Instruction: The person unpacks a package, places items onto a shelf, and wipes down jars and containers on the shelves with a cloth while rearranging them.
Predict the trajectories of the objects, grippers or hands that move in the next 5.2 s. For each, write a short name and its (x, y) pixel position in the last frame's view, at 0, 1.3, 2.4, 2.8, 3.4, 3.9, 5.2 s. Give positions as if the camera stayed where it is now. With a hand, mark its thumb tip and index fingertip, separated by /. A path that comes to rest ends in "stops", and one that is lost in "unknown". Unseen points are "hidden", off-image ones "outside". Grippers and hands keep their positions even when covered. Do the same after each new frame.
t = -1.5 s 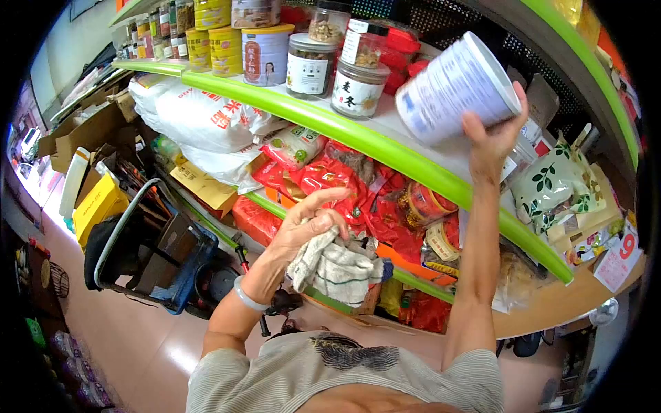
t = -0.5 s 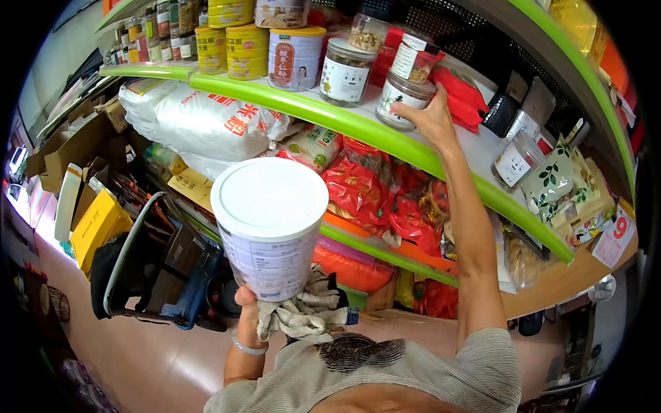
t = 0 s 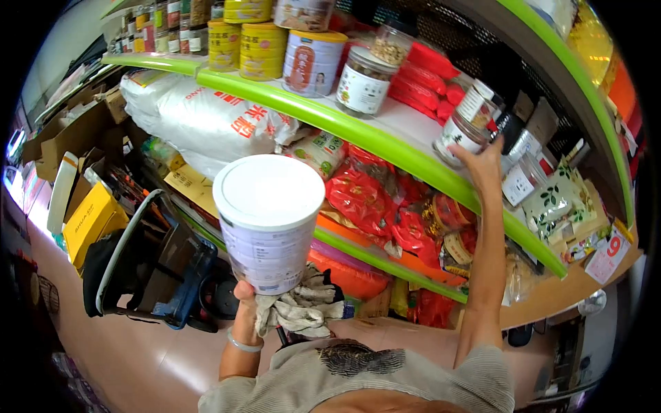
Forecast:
large white can with pale plastic lid: (268, 222) (312, 164) (344, 90) (375, 69) (370, 78) (375, 81) (374, 82)
crumpled off-white cloth: (299, 307) (324, 262) (304, 245) (288, 296) (296, 300) (301, 306) (319, 311)
silver-lidded jar of dark herbs with white label: (365, 83) (418, 108) stops
small black-lidded jar of pale pieces: (391, 44) (451, 77) stops
left hand: (242, 298)/(269, 251) (286, 221)/(297, 186) (316, 219)/(236, 171) (287, 266)/(245, 233) (291, 274)/(257, 243) (300, 278)/(271, 244) (321, 281)/(304, 251)
right hand: (451, 149)/(494, 135) (399, 116)/(438, 124) (346, 54)/(343, 41) (363, 43)/(382, 38) (358, 53)/(373, 49) (367, 61)/(381, 53) (371, 6)/(380, 6)

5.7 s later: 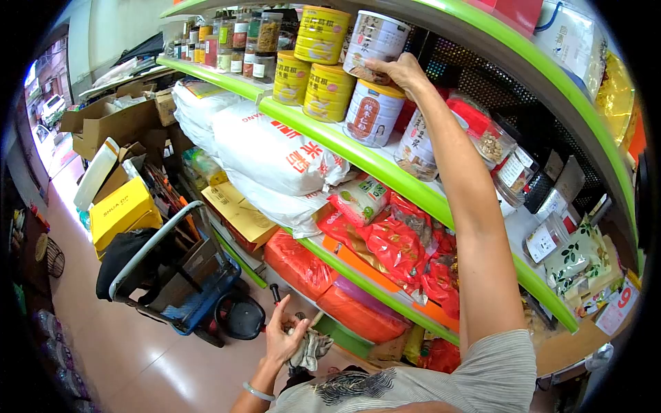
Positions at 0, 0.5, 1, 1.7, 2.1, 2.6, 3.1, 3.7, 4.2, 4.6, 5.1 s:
crumpled off-white cloth: (309, 348) (324, 350) (338, 353) (345, 356) (390, 347) (378, 354) (350, 351) (320, 360) (303, 360) (302, 364) (315, 355)
small black-lidded jar with tall white label: (515, 170) (515, 170) (515, 170) (518, 169) (498, 220) (370, 302) (346, 304) (305, 313) (286, 314) (283, 317) (308, 310)
clear-lidded partly filled jar with white label: (545, 240) (545, 240) (545, 240) (545, 240) (545, 240) (545, 240) (547, 243) (442, 74) (424, 64) (438, 71) (566, 233)
left hand: (306, 322)/(288, 297) (320, 321)/(306, 295) (340, 326)/(333, 299) (348, 328)/(343, 303) (394, 320)/(385, 278) (372, 320)/(373, 297) (348, 317)/(348, 297) (306, 327)/(307, 307) (287, 328)/(287, 309) (283, 330)/(284, 312) (309, 321)/(309, 305)
right hand: (369, 64)/(383, 67) (359, 79)/(385, 70) (516, 198)/(521, 186) (524, 173)/(535, 154) (507, 220)/(516, 188) (490, 273)/(512, 242) (554, 239)/(563, 226) (445, 55)/(471, 57) (420, 45)/(452, 51) (437, 53)/(447, 48) (576, 218)/(592, 215)

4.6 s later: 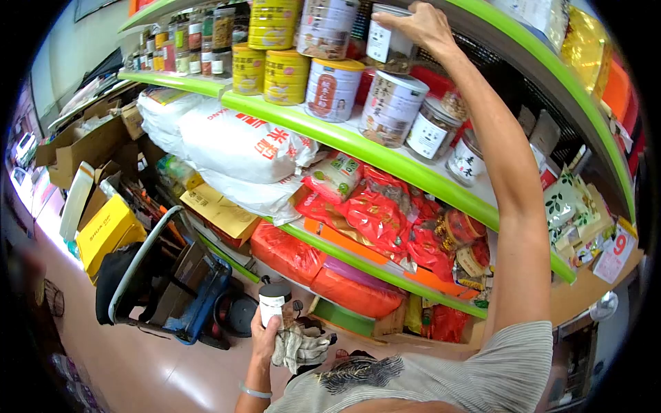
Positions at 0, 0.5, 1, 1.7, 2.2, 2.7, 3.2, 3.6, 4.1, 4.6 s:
crumpled off-white cloth: (302, 348) (312, 337) (315, 335) (299, 345) (288, 348) (290, 347) (287, 342) (299, 343) (330, 339) (394, 346)
small black-lidded jar with tall white label: (275, 305) (299, 292) (305, 291) (275, 304) (262, 310) (262, 309) (257, 307) (273, 303) (312, 297) (382, 308)
clear-lidded partly filled jar with white label: (390, 39) (545, 182) (527, 190) stops
white can with food picture and metal rim: (327, 27) (327, 27) (327, 27) (327, 27) (327, 27) (327, 27) (330, 23) (333, 24) (338, 38) (338, 38)
left hand: (276, 317)/(275, 299) (299, 303)/(298, 288) (310, 303)/(307, 289) (280, 314)/(276, 300) (266, 320)/(264, 307) (267, 318)/(264, 306) (262, 315)/(260, 304) (276, 314)/(273, 301) (315, 310)/(304, 290) (387, 323)/(370, 303)
right hand: (387, 22)/(398, 16) (554, 166)/(570, 163) (531, 175)/(549, 173) (310, 95)/(322, 63) (314, 85)/(345, 56) (305, 73)/(347, 33) (310, 42)/(348, 41) (308, 47)/(356, 29) (389, 152)/(399, 130) (477, 105)/(477, 87)

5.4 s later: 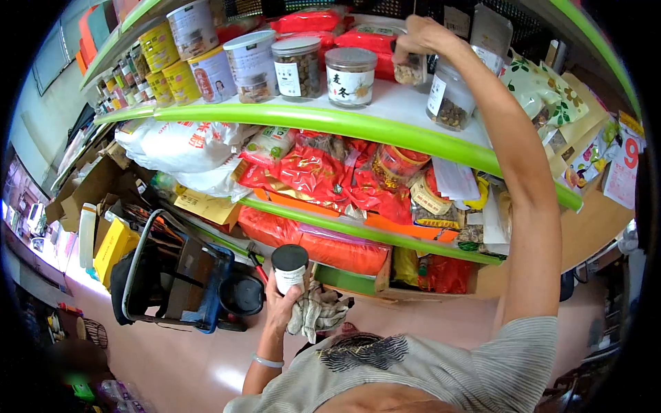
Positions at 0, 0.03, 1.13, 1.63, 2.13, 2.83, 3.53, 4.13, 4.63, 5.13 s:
crumpled off-white cloth: (317, 312) (317, 312) (261, 322) (267, 323) (278, 320) (287, 317) (291, 318) (278, 321) (282, 315) (306, 289)
silver-lidded jar labelled 麦冬: (350, 77) (350, 77) (350, 77) (350, 77) (368, 79) (370, 83) (368, 83) (368, 83) (356, 80) (353, 88)
small black-lidded jar with tall white label: (290, 269) (291, 270) (233, 284) (240, 284) (251, 279) (260, 275) (265, 277) (250, 284) (257, 276) (292, 235)
silver-lidded jar of dark herbs with white label: (297, 69) (297, 69) (306, 71) (313, 70) (315, 69) (315, 69) (315, 70) (298, 71) (298, 76) (298, 76)
small black-lidded jar of pale pieces: (410, 64) (411, 68) (413, 92) stops
left hand: (296, 287)/(289, 264) (297, 287)/(289, 263) (238, 297)/(232, 278) (246, 297)/(243, 279) (256, 292)/(252, 275) (265, 289)/(262, 272) (269, 290)/(266, 273) (255, 295)/(249, 280) (263, 288)/(258, 273) (299, 255)/(295, 232)
right hand: (400, 60)/(417, 42) (401, 64)/(417, 46) (303, 60)/(311, 46) (312, 61)/(310, 44) (372, 77)/(357, 45) (368, 77)/(363, 48) (313, 60)/(332, 37) (317, 64)/(327, 29) (344, 74)/(346, 45) (328, 88)/(332, 56)

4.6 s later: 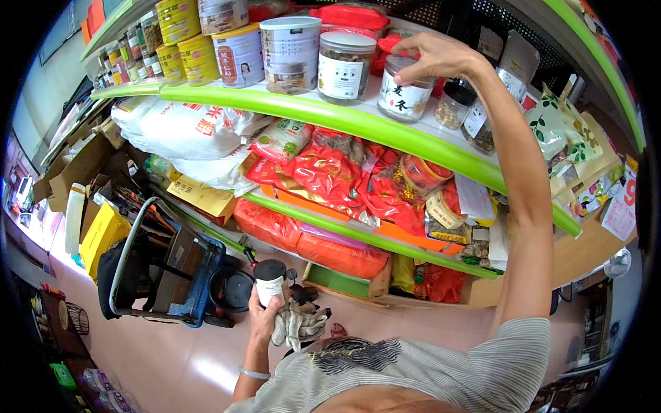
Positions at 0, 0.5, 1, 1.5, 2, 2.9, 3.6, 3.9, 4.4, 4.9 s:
crumpled off-white cloth: (297, 325) (333, 302) (384, 317) (403, 312) (355, 306) (354, 314) (339, 308) (336, 302) (337, 317) (343, 322)
small black-lidded jar with tall white label: (271, 283) (320, 245) (386, 250) (405, 241) (331, 238) (335, 232) (306, 228) (318, 231) (349, 262) (364, 274)
small black-lidded jar of pale pieces: (453, 104) (453, 104) (453, 104) (453, 104) (453, 104) (434, 169) (357, 238) (360, 239) (394, 272) (409, 291)
left hand: (278, 297)/(271, 279) (330, 268)/(320, 240) (367, 263)/(393, 266) (382, 256)/(399, 257) (307, 249)/(348, 251) (304, 249)/(366, 251) (296, 245)/(344, 241) (319, 247)/(332, 233) (357, 285)/(348, 254) (365, 298)/(361, 266)
right hand: (399, 82)/(398, 50) (389, 95)/(389, 60) (407, 242)/(382, 217) (408, 242)/(420, 224) (464, 100)/(462, 75) (455, 178)/(438, 133) (343, 229)/(355, 217) (341, 225)/(346, 218) (368, 273)/(365, 241) (383, 289)/(380, 256)

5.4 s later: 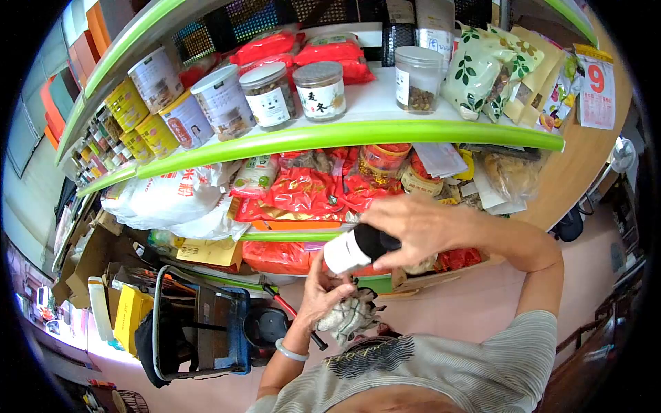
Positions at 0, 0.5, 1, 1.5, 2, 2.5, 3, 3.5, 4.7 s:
crumpled off-white cloth: (350, 316) (344, 305) (406, 271) (373, 302) (333, 323) (308, 340) (307, 341) (311, 343) (374, 305)
small black-lidded jar with tall white label: (354, 251) (371, 22) (385, 218) (325, 240) (285, 263) (258, 292) (254, 296) (258, 294) (362, 230)
small black-lidded jar of pale pieces: (418, 260) (432, 55) (447, 209) (369, 217) (335, 247) (300, 272) (297, 274) (302, 273) (441, 90)
clear-lidded partly filled jar with white label: (417, 80) (417, 80) (417, 80) (417, 80) (417, 80) (376, 82) (367, 84) (374, 84) (376, 84)
left hand: (351, 285)/(329, 245) (321, 270)/(308, 252) (393, 243)/(378, 215) (303, 266)/(348, 229) (266, 287)/(308, 255) (245, 312)/(277, 279) (243, 317)/(272, 281) (244, 313)/(278, 279) (354, 250)/(382, 240)
right hand: (382, 262)/(370, 221) (402, 37)/(401, 8) (418, 218)/(400, 185) (359, 240)/(353, 188) (367, 87)/(399, 55) (375, 73)/(376, 49) (384, 70)/(351, 52) (401, 68)/(354, 53) (438, 85)/(449, 66)

